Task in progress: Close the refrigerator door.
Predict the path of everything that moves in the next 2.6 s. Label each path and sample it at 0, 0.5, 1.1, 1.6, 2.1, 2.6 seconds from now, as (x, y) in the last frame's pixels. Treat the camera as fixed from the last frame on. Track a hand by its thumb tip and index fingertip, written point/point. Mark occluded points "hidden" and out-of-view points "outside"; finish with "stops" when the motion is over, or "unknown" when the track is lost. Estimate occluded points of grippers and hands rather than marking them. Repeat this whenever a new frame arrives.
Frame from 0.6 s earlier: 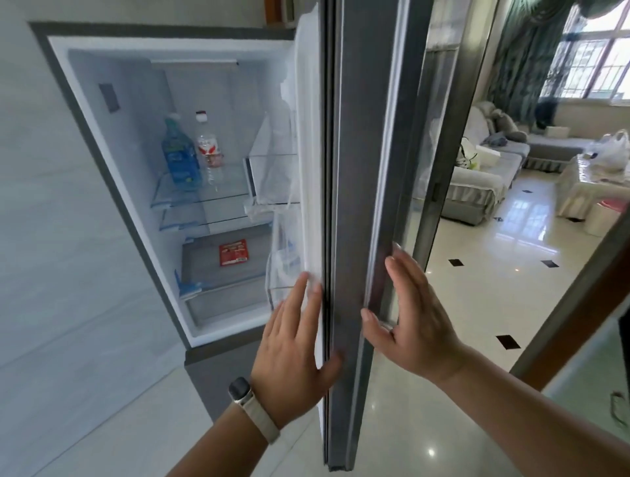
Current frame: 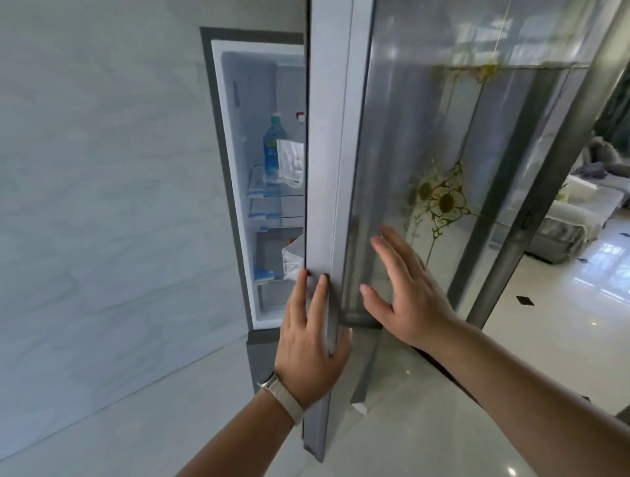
dark gray refrigerator door: (349, 216) (328, 178) (308, 161) (299, 153) (295, 148) (294, 151)
left hand: (349, 326)/(319, 272) (293, 283)/(256, 241) (265, 239)/(222, 211) (257, 220)/(224, 191) (253, 205)/(225, 178) (243, 211)/(226, 181)
right hand: (363, 282)/(376, 233) (288, 245)/(291, 211) (276, 213)/(270, 187) (267, 201)/(259, 177) (265, 195)/(259, 173) (264, 195)/(258, 173)

